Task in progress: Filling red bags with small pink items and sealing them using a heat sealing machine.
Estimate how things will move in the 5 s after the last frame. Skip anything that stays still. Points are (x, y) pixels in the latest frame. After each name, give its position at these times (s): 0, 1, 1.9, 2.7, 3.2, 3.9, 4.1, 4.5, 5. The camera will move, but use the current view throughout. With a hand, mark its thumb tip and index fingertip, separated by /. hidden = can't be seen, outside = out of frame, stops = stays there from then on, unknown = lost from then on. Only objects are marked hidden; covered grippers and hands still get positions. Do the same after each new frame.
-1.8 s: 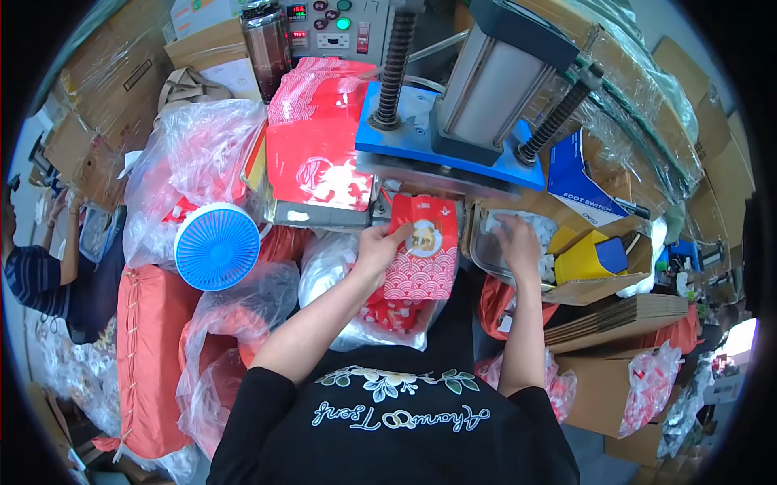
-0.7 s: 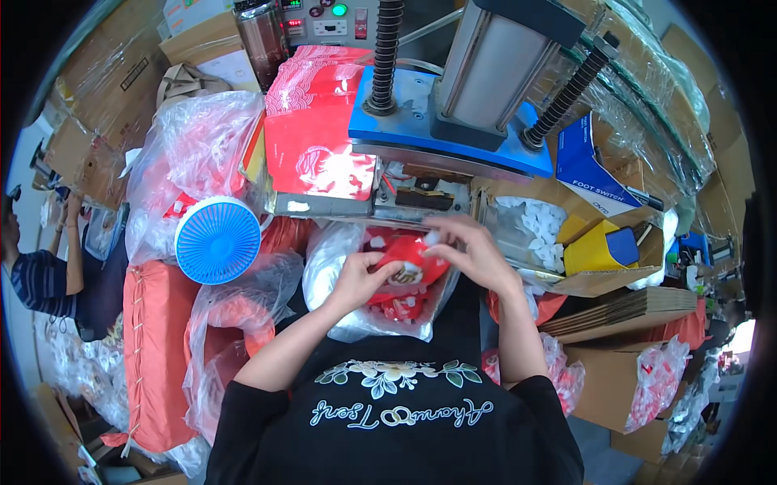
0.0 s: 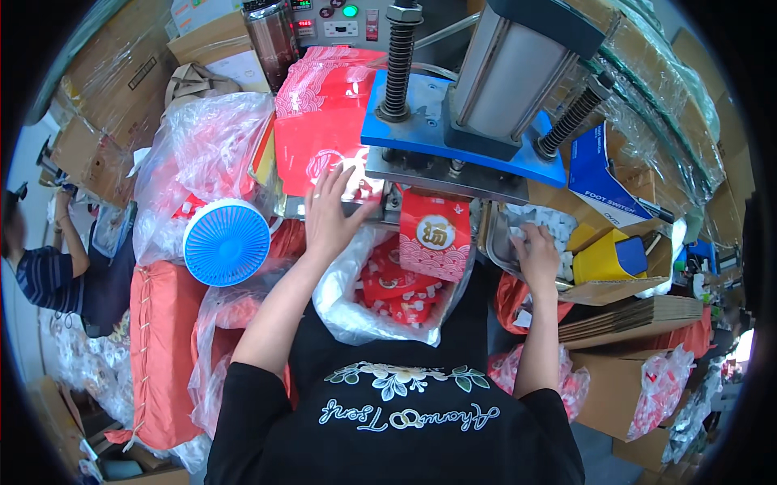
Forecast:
red printed pouch: (338, 177) (442, 263) (388, 277) (415, 280) (428, 243) (427, 237) hidden hidden hidden
red printed pouch: hidden (334, 178) (334, 178) (334, 178) (334, 178) (377, 243) (413, 278) (433, 243) (433, 240)
red printed pouch: hidden hidden hidden hidden hidden (331, 169) (331, 169) (331, 169) (346, 196)
white plastic spout: (516, 233) (477, 237) hidden (441, 254) hidden hidden hidden hidden hidden
white plastic spout: hidden hidden hidden hidden (517, 253) (448, 246) (433, 260) hidden hidden
left hand: (369, 202)/(350, 168) (438, 262)/(433, 260) (378, 265)/(373, 264) (409, 279)/(408, 278) (423, 218)/(427, 224) (382, 261)/(381, 251) (405, 284)/(403, 280) (429, 222)/(432, 228) (347, 229)/(342, 205)
right hand: (519, 238)/(526, 229) (461, 245)/(460, 224) (425, 281)/(414, 274) (430, 275)/(429, 241) (511, 255)/(518, 246) (452, 254)/(451, 239) (433, 269)/(429, 254) (532, 223)/(538, 215) (520, 232)/(523, 221)

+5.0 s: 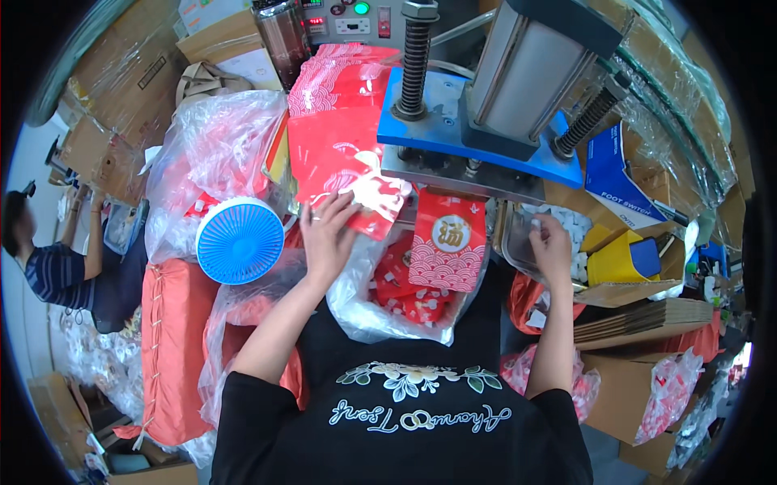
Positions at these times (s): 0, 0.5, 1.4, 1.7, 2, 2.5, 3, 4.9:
red printed pouch: (358, 194) (431, 273) (449, 239) (449, 239) hidden hidden hidden hidden
red printed pouch: hidden (346, 165) (350, 179) (379, 220) (426, 266) (447, 240) (449, 241) hidden
red printed pouch: hidden hidden hidden (343, 174) (343, 174) (343, 174) (350, 197) (437, 251)
white plastic spout: (535, 226) (454, 255) hidden hidden hidden hidden hidden hidden
white plastic spout: hidden hidden hidden hidden hidden hidden (535, 233) (449, 228)
left hand: (359, 227)/(354, 202) (416, 278)/(417, 271) (374, 217)/(359, 178) (374, 236)/(375, 228) (419, 285)/(421, 276) (444, 216)/(446, 222) (351, 230)/(352, 206) (343, 215)/(349, 200)
right hand: (534, 231)/(536, 219) (455, 263)/(450, 246) (527, 225)/(533, 215) (524, 227)/(529, 215) (451, 272)/(452, 261) (541, 251)/(550, 243) (530, 238)/(535, 227) (531, 238)/(540, 228)

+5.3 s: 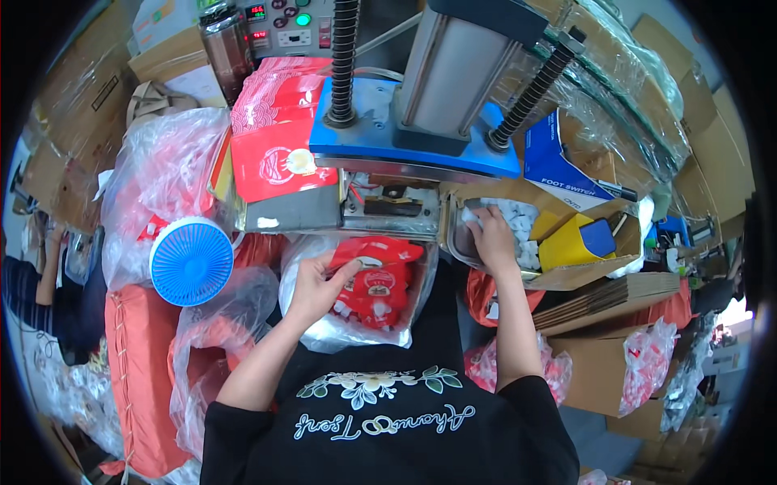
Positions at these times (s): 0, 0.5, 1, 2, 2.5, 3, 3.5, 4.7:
red printed pouch: (374, 253) (379, 259) (381, 271) (389, 248) (389, 248) hidden hidden hidden
red printed pouch: (285, 164) (285, 164) (285, 164) (285, 173) (286, 196) (372, 288) (383, 257) (379, 238)
white plastic spout: hidden (478, 223) (403, 250) hidden hidden hidden hidden hidden
white plastic spout: hidden hidden hidden hidden hidden (396, 259) (392, 201) (381, 192)
left hand: (354, 263)/(355, 256) (371, 265)/(369, 265) (379, 277)/(375, 278) (286, 166)/(292, 138) (284, 227)/(285, 212) (349, 281)/(349, 282) (377, 246)/(377, 251) (280, 226)/(282, 219)
right hand: (474, 224)/(478, 211) (477, 231)/(478, 216) (401, 254)/(402, 238) (468, 227)/(469, 214) (462, 225)/(467, 216) (392, 276)/(392, 261) (435, 248)/(442, 222) (465, 237)/(465, 228)

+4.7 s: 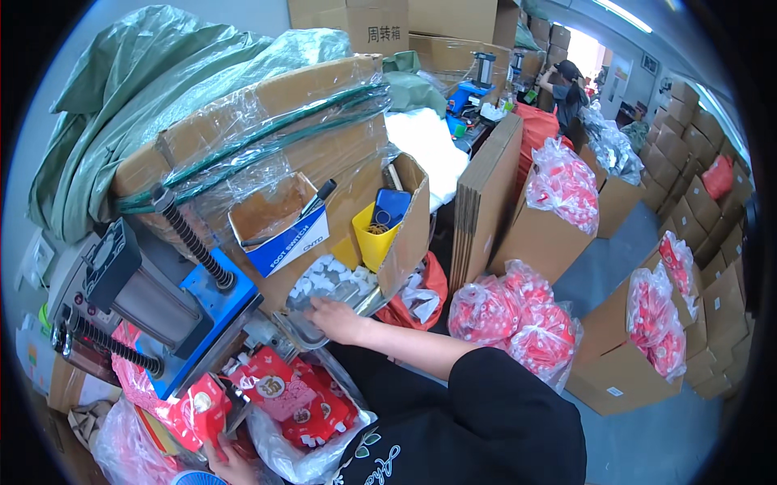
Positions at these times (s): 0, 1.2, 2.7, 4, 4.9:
red printed pouch: (199, 412) (282, 408) hidden hidden hidden
red printed pouch: hidden (200, 413) (288, 395) (271, 374) hidden
red printed pouch: hidden hidden (223, 423) (219, 421) (272, 385)
white plastic spout: hidden hidden (259, 360) (245, 349) hidden
white plastic spout: hidden hidden hidden (302, 320) (241, 350)
left hand: (222, 437)/(219, 432) (277, 397)/(284, 397) (276, 395)/(282, 397) (238, 434)/(228, 423) (264, 382)/(274, 381)
right hand: (319, 322)/(313, 316) (285, 361)/(272, 337) (283, 354)/(275, 337) (305, 326)/(298, 315) (315, 372)/(316, 372)

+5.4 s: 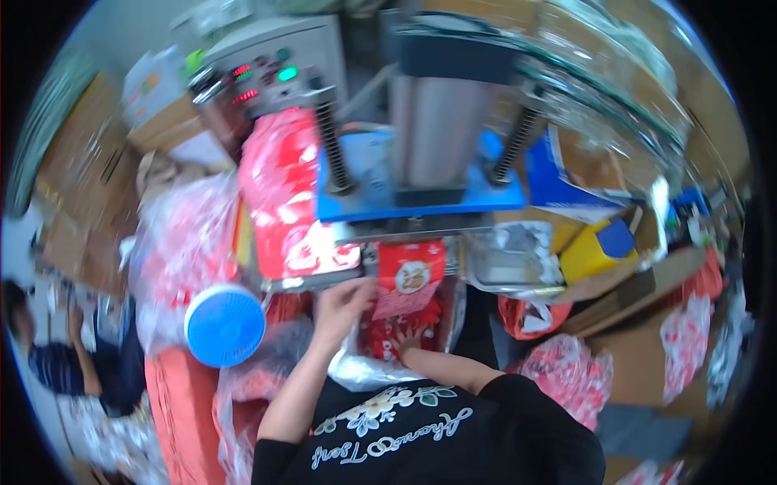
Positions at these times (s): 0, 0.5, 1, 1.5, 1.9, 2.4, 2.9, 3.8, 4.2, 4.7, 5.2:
red printed pouch: (310, 250) (297, 252) (297, 243) (334, 268) (406, 321) (421, 275) (436, 270) (436, 270) hidden hidden hidden
red printed pouch: hidden hidden hidden hidden (301, 244) (301, 244) (301, 244) (331, 270) (391, 316) (402, 312) (407, 284)
white plastic spout: hidden hidden hidden (501, 247) (426, 302) hidden hidden hidden hidden hidden hidden
white plastic spout: hidden hidden hidden hidden hidden hidden hidden hidden (430, 298) (408, 257) hidden
left hand: (369, 286)/(373, 279) (310, 285)/(300, 260) (303, 276)/(296, 253) (327, 293)/(329, 293) (395, 328)/(395, 323) (401, 268)/(406, 273) (360, 249)/(363, 249) (332, 287)/(328, 275) (384, 321)/(382, 319) (399, 303)/(399, 306) (398, 265)/(392, 263)
right hand: (397, 363)/(387, 335) (498, 288)/(500, 287) (497, 252)/(499, 243) (497, 253)/(499, 239) (429, 306)/(424, 293) (468, 306)/(467, 308) (411, 287)/(406, 266) (431, 344)/(426, 337) (437, 301)/(432, 285) (429, 276)/(429, 248) (479, 265)/(478, 253)

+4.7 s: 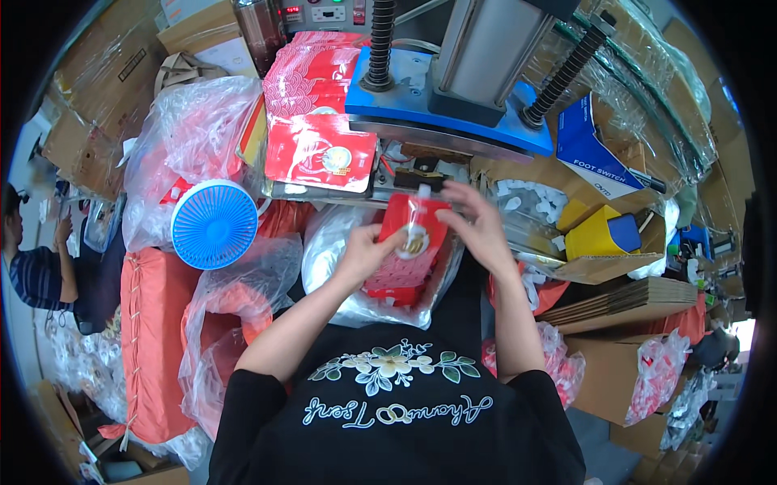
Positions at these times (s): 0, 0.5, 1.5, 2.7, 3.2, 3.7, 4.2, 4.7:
red printed pouch: (407, 242) (417, 216) hidden hidden hidden hidden hidden hidden
red printed pouch: (319, 155) (319, 155) (404, 243) (415, 212) hidden hidden hidden hidden
red printed pouch: hidden hidden (322, 159) (371, 216) (424, 214) (418, 195) (418, 195) hidden
red printed pouch: hidden hidden hidden (319, 155) (319, 155) (328, 174) (410, 245) (423, 215)
white plastic spout: hidden (491, 214) (422, 195) (423, 175) hidden hidden hidden hidden
white plastic spout: hidden hidden hidden (449, 215) (430, 164) hidden hidden hidden
white plastic spout: hidden hidden hidden hidden hidden (508, 200) (425, 228) hidden
left hand: (403, 235)/(402, 240) (413, 195)/(406, 194) (401, 231)/(400, 236) (383, 242)/(386, 232) (419, 195)/(420, 204) (339, 203)/(334, 185) (395, 253)/(395, 248) (413, 191)/(418, 200)
right hand: (443, 211)/(448, 185) (490, 221)/(491, 209) (439, 212)/(442, 191) (451, 222)/(455, 206) (507, 187)/(509, 185) (503, 206)/(508, 187) (424, 234)/(431, 219) (535, 203)/(547, 197)

